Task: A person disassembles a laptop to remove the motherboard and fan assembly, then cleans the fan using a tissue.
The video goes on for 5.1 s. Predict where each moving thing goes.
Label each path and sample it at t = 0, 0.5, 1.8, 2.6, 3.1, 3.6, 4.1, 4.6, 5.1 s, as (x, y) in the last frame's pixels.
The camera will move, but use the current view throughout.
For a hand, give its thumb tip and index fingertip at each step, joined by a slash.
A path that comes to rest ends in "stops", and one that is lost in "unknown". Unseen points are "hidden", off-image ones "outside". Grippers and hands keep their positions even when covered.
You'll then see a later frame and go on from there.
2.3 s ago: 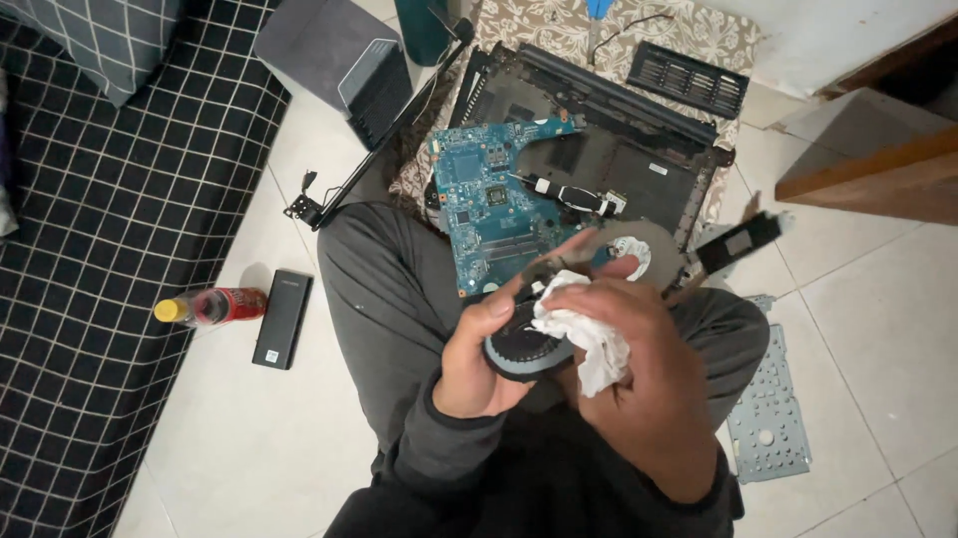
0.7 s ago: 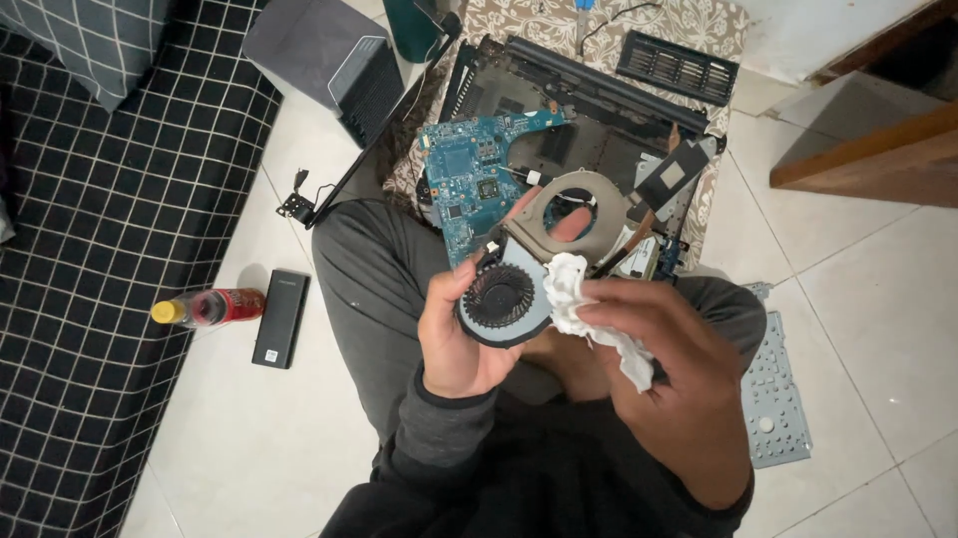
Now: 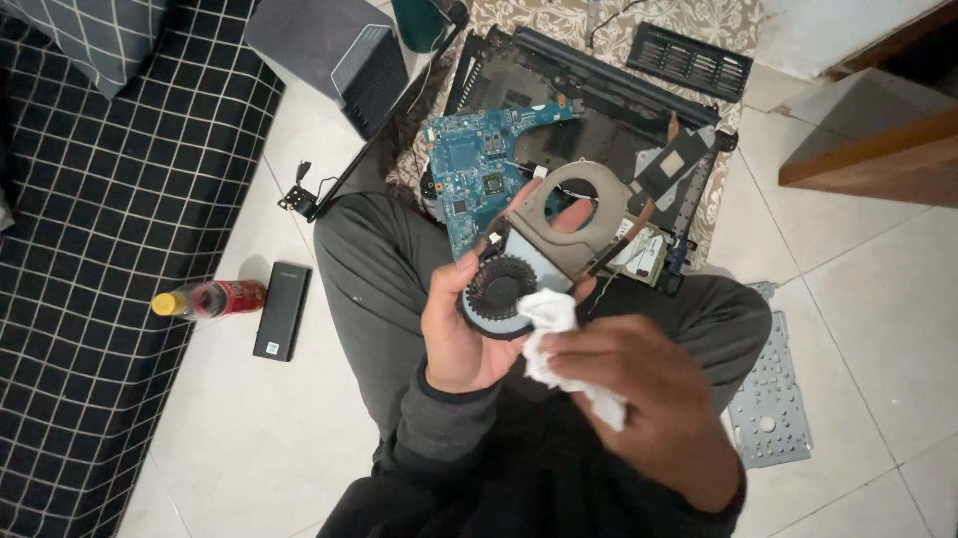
laptop fan and heatsink assembly: (545, 248) (552, 244) (567, 244) (558, 253) (559, 254) (586, 266) (559, 253) (561, 252) (553, 262)
crumpled white tissue: (557, 351) (542, 357) (534, 374) (658, 302) (621, 310) (602, 294) (681, 289) (581, 299) (577, 305)
left hand: (478, 265)/(539, 189) (487, 260)/(541, 195) (504, 270)/(552, 181) (489, 266)/(545, 181) (484, 272)/(545, 185) (515, 280)/(587, 205) (488, 256)/(558, 184) (485, 255)/(548, 195) (479, 261)/(549, 205)
right hand: (563, 390)/(553, 366) (555, 395)/(550, 365) (520, 374)/(521, 350) (658, 327)/(677, 310) (629, 336)/(647, 314) (557, 319)/(606, 280) (712, 341)/(692, 282) (605, 339)/(567, 298) (585, 341)/(564, 305)

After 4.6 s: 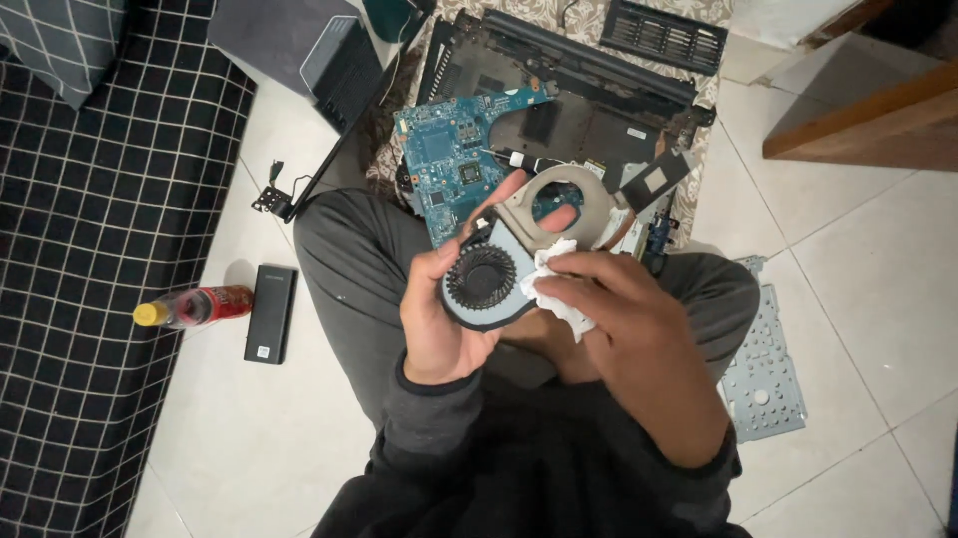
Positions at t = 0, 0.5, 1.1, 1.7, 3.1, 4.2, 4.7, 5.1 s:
laptop fan and heatsink assembly: (533, 241) (526, 251) (521, 254) (549, 264) (558, 251) (531, 238) stops
crumpled white tissue: (557, 287) (553, 293) (552, 284) (580, 270) (613, 302) (651, 310) (636, 314) (667, 358)
left hand: (454, 249)/(517, 182) (449, 255)/(519, 193) (437, 254)/(514, 191) (471, 256)/(551, 201) (524, 310)/(552, 204) (448, 261)/(510, 171) (442, 262)/(503, 176) (443, 264)/(503, 174)
right hand: (584, 325)/(542, 287) (563, 329)/(539, 294) (551, 318)/(527, 295) (597, 306)/(578, 266) (619, 311)/(594, 295) (646, 291)/(648, 289) (640, 318)/(634, 286) (662, 332)/(666, 349)

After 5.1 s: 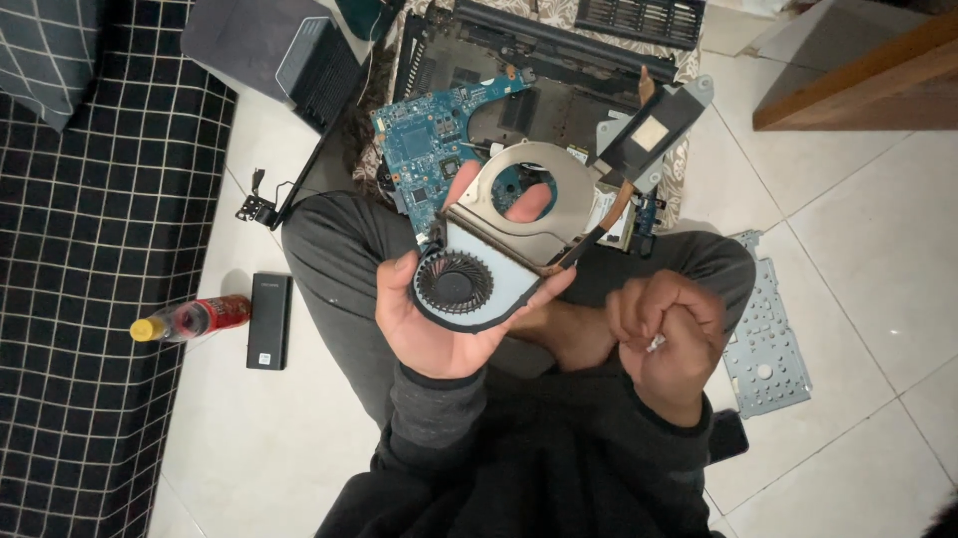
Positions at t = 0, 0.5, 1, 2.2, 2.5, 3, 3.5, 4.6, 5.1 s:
laptop fan and heatsink assembly: (500, 232) (506, 232) (507, 237) (497, 232) (504, 235) (493, 239) (518, 261) (499, 262) (498, 259)
crumpled white tissue: (654, 342) (658, 316) (641, 272) (598, 275) (583, 253) (676, 236) (598, 245) (685, 256) (678, 246)
left hand: (414, 263)/(475, 165) (423, 261)/(483, 167) (424, 268)/(485, 171) (417, 262)/(475, 163) (426, 269)/(478, 168) (408, 270)/(474, 171) (427, 295)/(499, 197) (404, 294)/(473, 192) (405, 286)/(471, 187)
right hand: (649, 316)/(652, 333) (712, 275)/(650, 312) (624, 285)/(651, 262) (603, 291)/(641, 270) (591, 271)/(607, 250) (673, 258)/(735, 253) (599, 267)/(616, 252) (682, 271)/(729, 292) (682, 276)/(727, 267)

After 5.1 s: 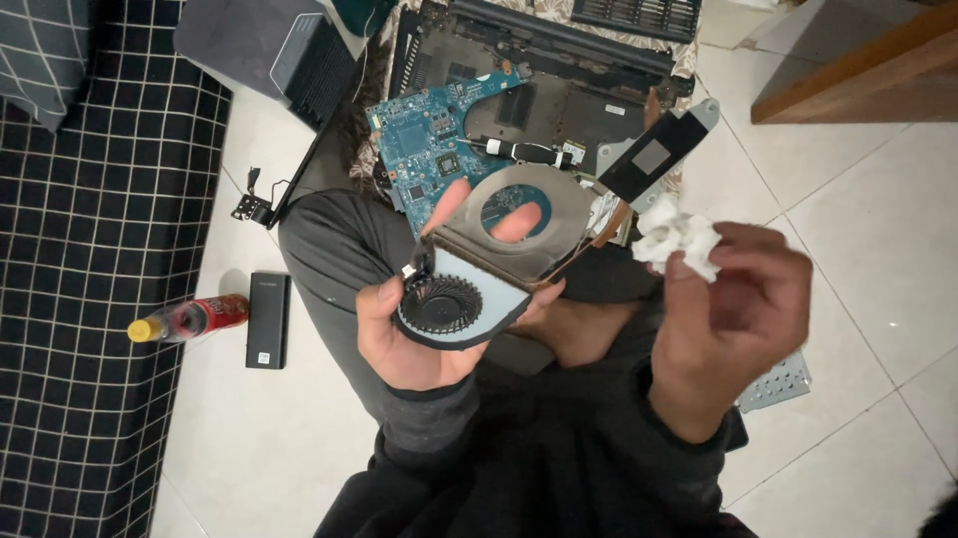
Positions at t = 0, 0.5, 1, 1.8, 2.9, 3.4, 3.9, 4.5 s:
laptop fan and heatsink assembly: (493, 256) (493, 250) (486, 244) (494, 244) (538, 270) (524, 293) (528, 297) (523, 252)
crumpled white tissue: (675, 239) (599, 254) (599, 256) (589, 273) (592, 279) (607, 323) (610, 326) (581, 289)
left hand: (399, 284)/(464, 183) (403, 285)/(462, 179) (399, 286)/(452, 174) (410, 292)/(458, 179) (450, 318)/(510, 226) (404, 323)/(483, 247) (422, 343)/(481, 254) (433, 295)/(510, 194)
right hand: (680, 270)/(724, 260) (602, 266)/(631, 245) (612, 272)/(612, 253) (573, 296)/(609, 262) (577, 311)/(557, 277) (615, 342)/(605, 314) (609, 338)/(615, 313) (598, 327)/(585, 282)

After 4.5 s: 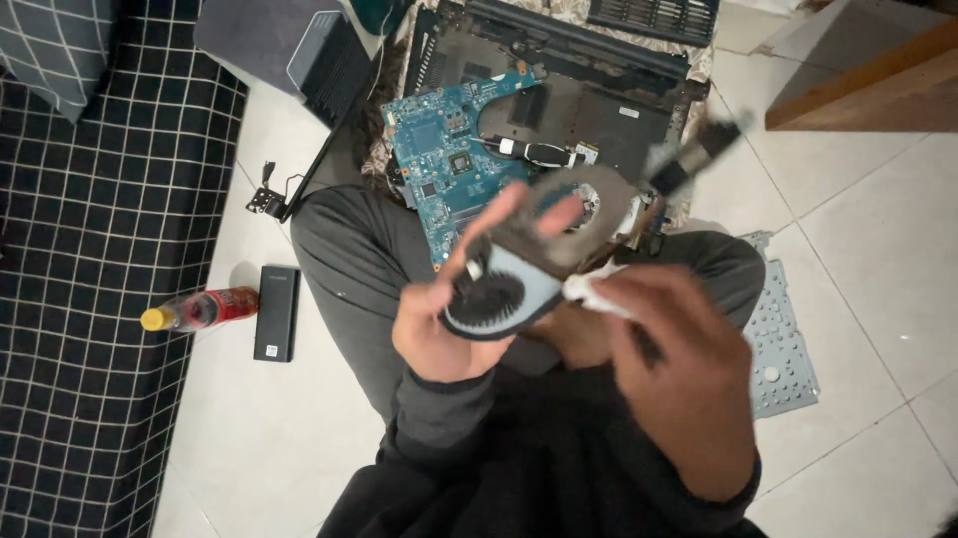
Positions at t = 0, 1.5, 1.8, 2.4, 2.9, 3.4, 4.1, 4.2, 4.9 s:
laptop fan and heatsink assembly: (539, 251) (601, 218) (598, 214) stops
crumpled white tissue: (596, 290) (656, 293) (654, 291) (651, 290) stops
left hand: (447, 292)/(527, 194) (528, 259)/(544, 172) (526, 261)/(540, 173) (523, 266)/(536, 172) (524, 264)/(538, 174) (526, 264)/(536, 172) (523, 266)/(538, 175) (523, 262)/(538, 172) (531, 263)/(540, 172)
right hand: (612, 328)/(601, 283) (618, 275)/(670, 234) (614, 267)/(672, 223) (611, 266)/(665, 217) (611, 264)/(666, 218) (609, 266)/(663, 219) (613, 269)/(664, 221) (611, 268)/(666, 221) (607, 262)/(670, 208)

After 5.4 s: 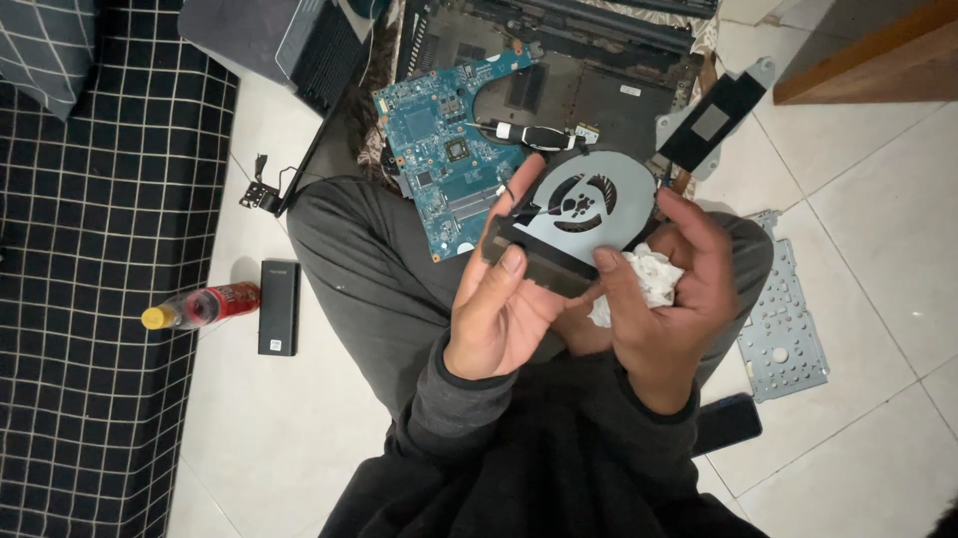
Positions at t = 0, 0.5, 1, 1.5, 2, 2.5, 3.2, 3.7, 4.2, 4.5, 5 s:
laptop fan and heatsink assembly: (590, 205) (584, 214) (596, 222) (574, 206) (550, 212) (492, 192) (522, 205) (559, 232) (599, 266) (581, 254) (596, 253)
crumpled white tissue: (645, 279) (663, 278) (656, 234) (654, 220) (531, 323) (499, 289) (619, 244) (604, 253) (683, 271) (582, 280) (572, 289)
left hand: (525, 256)/(534, 164) (554, 249)/(552, 185) (581, 270)/(585, 197) (548, 249)/(548, 165) (520, 267)/(517, 147) (463, 251)/(441, 139) (528, 264)/(435, 148) (537, 294)/(579, 244) (566, 340)/(576, 164) (588, 321)/(577, 158) (521, 310)/(603, 167)
right hand: (604, 253)/(666, 198) (639, 252)/(688, 232) (641, 255)/(668, 228) (663, 249)/(668, 200) (548, 338)/(521, 313) (513, 324)/(486, 301) (631, 267)/(614, 241) (593, 281)/(581, 253) (701, 296)/(735, 264) (587, 330)/(571, 302) (591, 320)/(566, 302)

